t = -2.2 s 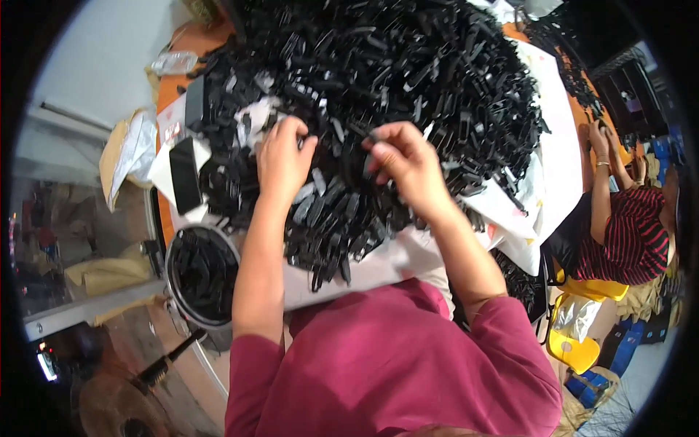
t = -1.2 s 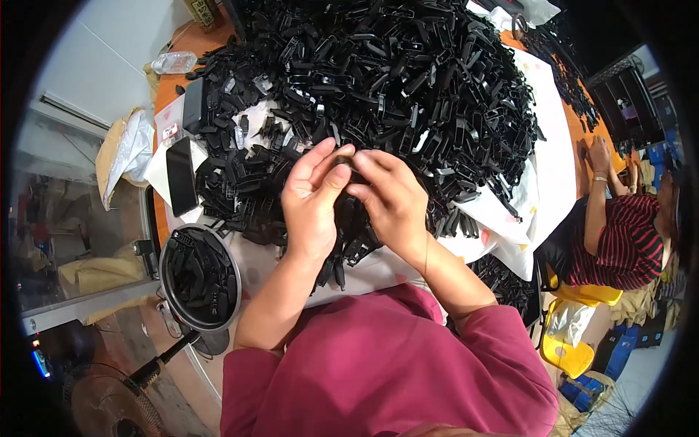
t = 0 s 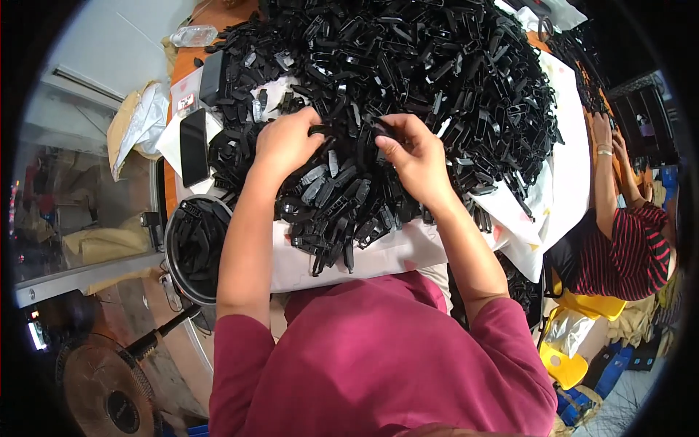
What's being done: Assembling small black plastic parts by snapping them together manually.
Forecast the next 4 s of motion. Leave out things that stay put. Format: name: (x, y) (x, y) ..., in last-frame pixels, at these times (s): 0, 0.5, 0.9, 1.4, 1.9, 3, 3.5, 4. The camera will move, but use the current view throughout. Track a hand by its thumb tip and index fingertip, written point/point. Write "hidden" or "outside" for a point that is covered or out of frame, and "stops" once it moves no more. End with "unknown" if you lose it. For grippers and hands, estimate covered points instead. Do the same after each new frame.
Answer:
black plastic clip base: (320, 130) (361, 137) (366, 152) (361, 151) (290, 151) hidden hidden hidden
black plastic clip cover: (383, 128) (393, 135) (391, 155) (369, 152) (290, 151) hidden hidden hidden
left hand: (320, 139)/(316, 124) (371, 151)/(356, 138) (381, 169)/(366, 139) (366, 154)/(368, 137) (281, 115)/(287, 119) (359, 163)/(356, 137) (350, 146)/(364, 138) (199, 208)/(185, 202)
right hand: (379, 138)/(381, 122) (394, 150)/(396, 123) (403, 165)/(398, 138) (383, 176)/(380, 147) (395, 130)/(405, 120) (393, 145)/(389, 146) (364, 163)/(367, 144) (433, 104)/(449, 100)

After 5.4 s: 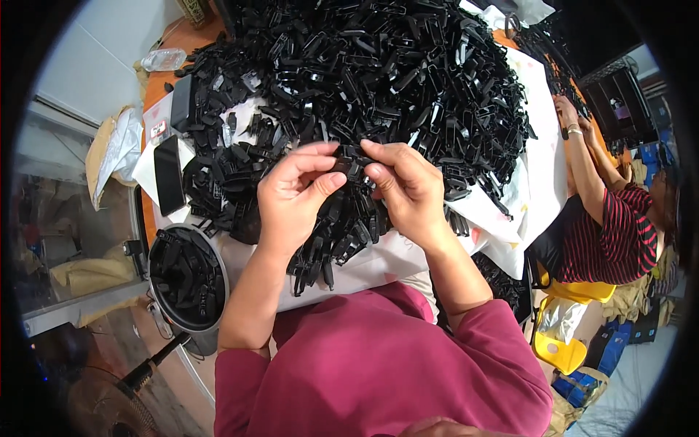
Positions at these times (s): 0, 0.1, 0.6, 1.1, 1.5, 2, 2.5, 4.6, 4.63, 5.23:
black plastic clip base: (344, 167) (345, 170) (337, 181) (335, 194) hidden hidden hidden hidden hidden hidden
black plastic clip cover: (365, 167) (366, 170) (347, 181) (339, 192) hidden hidden hidden hidden hidden hidden
black plastic clip base: hidden hidden hidden hidden hidden (302, 145) (336, 163) hidden hidden hidden
black plastic clip cover: hidden hidden hidden hidden hidden (381, 154) (352, 151) hidden hidden hidden
black plastic clip base: hidden hidden hidden hidden hidden hidden hidden (302, 142) (301, 142) (332, 147)
left hand: (340, 179)/(333, 163) (341, 183)/(332, 167) (342, 196)/(330, 178) (315, 190)/(320, 180) (282, 149)/(283, 146) (303, 153)/(297, 136) (341, 178)/(334, 159) (299, 145)/(291, 156) (309, 148)/(297, 156) (331, 149)/(336, 146)
right hand: (370, 166)/(364, 146) (373, 168)/(365, 148) (362, 191)/(355, 166) (342, 209)/(345, 190) (401, 141)/(408, 134) (382, 161)/(382, 144) (352, 161)/(354, 137) (378, 150)/(394, 143) (377, 150)/(392, 143) (363, 155)/(356, 134)

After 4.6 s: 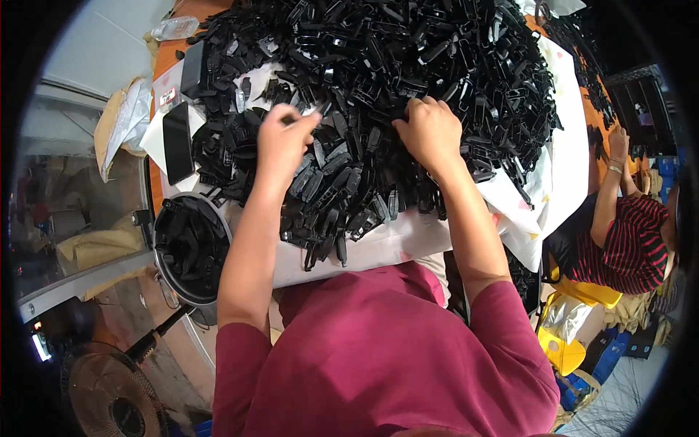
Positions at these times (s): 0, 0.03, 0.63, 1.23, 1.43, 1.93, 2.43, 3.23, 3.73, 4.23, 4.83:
black plastic clip base: (319, 110) (318, 111) (352, 116) (355, 135) (365, 139) (359, 135) (291, 116) hidden hidden hidden hidden
black plastic clip cover: hidden hidden (384, 115) (393, 133) (388, 142) (372, 137) (291, 116) hidden hidden hidden hidden
black plastic clip base: hidden hidden hidden hidden hidden hidden hidden (356, 99) (304, 87) (289, 115) (328, 123)
black plastic clip cover: hidden hidden hidden hidden hidden hidden hidden hidden hidden (337, 92) (357, 118)
left hand: (316, 113)/(307, 125) (326, 117)/(313, 125) (352, 117)/(357, 115) (369, 158)/(359, 127) (374, 164)/(364, 131) (354, 137)/(356, 121) (285, 89)/(284, 95) (350, 109)/(351, 97) (302, 85)/(306, 74) (298, 112)/(300, 103) (338, 133)/(337, 109)
right hand: (399, 123)/(416, 118) (398, 123)/(415, 117) (387, 126)/(379, 103) (398, 150)/(394, 120) (396, 153)/(395, 127) (369, 164)/(373, 138) (409, 89)/(416, 84) (387, 113)/(389, 91) (350, 91)/(359, 78) (347, 94)/(347, 90) (366, 129)/(359, 109)

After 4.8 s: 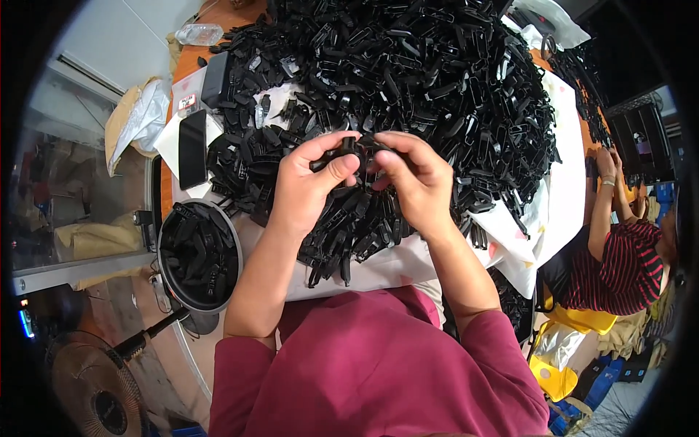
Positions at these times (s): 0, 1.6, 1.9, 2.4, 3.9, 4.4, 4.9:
black plastic clip: hidden hidden hidden hidden (362, 172) (337, 193) hidden
left hand: (356, 158)/(356, 135) (220, 223)/(211, 209) (209, 222)/(191, 208) (313, 142)/(320, 141) (361, 180)/(361, 149) (307, 174)/(321, 167) (335, 140)/(329, 136)
right hand: (382, 157)/(377, 137) (387, 186)/(390, 161) (379, 152)/(373, 139) (369, 126)/(373, 115) (384, 185)/(376, 159) (363, 193)/(367, 180) (371, 139)/(371, 129)

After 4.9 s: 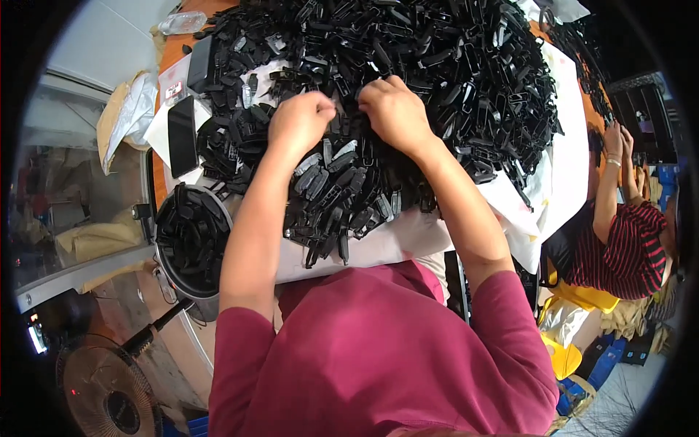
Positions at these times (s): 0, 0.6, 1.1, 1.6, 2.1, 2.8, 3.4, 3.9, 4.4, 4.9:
black plastic clip base: hidden (339, 111) (328, 106) (352, 128) (366, 150) (362, 158) hidden hidden hidden hidden
black plastic clip cover: hidden (368, 113) (367, 107) (367, 126) (381, 150) (370, 154) hidden hidden hidden hidden
left hand: (331, 112)/(324, 109) (340, 128)/(333, 108) (343, 122)/(334, 129) (362, 139)/(344, 124) (369, 166)/(346, 153) (335, 149)/(349, 134) (174, 205)/(153, 201) (352, 146)/(343, 141) (379, 126)/(373, 99) (378, 124)/(377, 100)
right hand: (368, 110)/(368, 100) (380, 105)/(366, 105) (367, 114)/(361, 94) (377, 123)/(372, 115) (386, 137)/(388, 145) (375, 175)/(374, 151) (376, 131)/(386, 123) (400, 119)/(413, 117) (404, 136)/(409, 114) (404, 140)/(415, 116)

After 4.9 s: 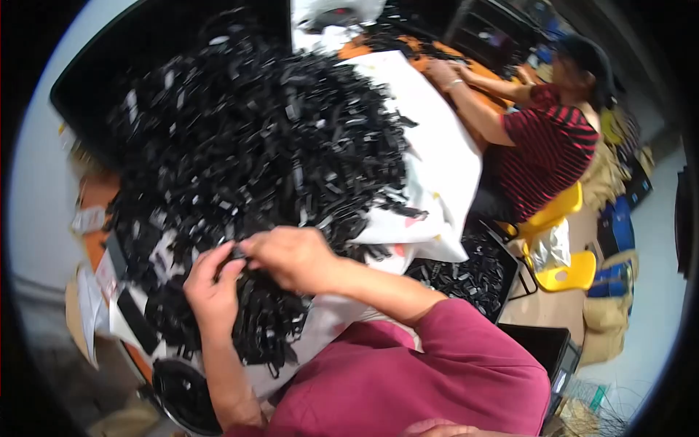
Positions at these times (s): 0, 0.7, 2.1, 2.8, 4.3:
black plastic clip: (238, 252) (191, 298) hidden hidden hidden
black plastic clip base: hidden hidden (224, 274) (219, 267) (232, 297)
black plastic clip cover: hidden hidden (235, 246) (248, 274) (234, 290)
left hand: (238, 262)/(227, 245) (183, 290)/(183, 279) (229, 278)/(219, 261) (225, 278)/(211, 257) (211, 307)/(222, 286)
right hand: (258, 263)/(249, 246) (265, 234)/(260, 223) (239, 255)/(235, 242) (245, 282)/(234, 266) (247, 302)/(235, 283)

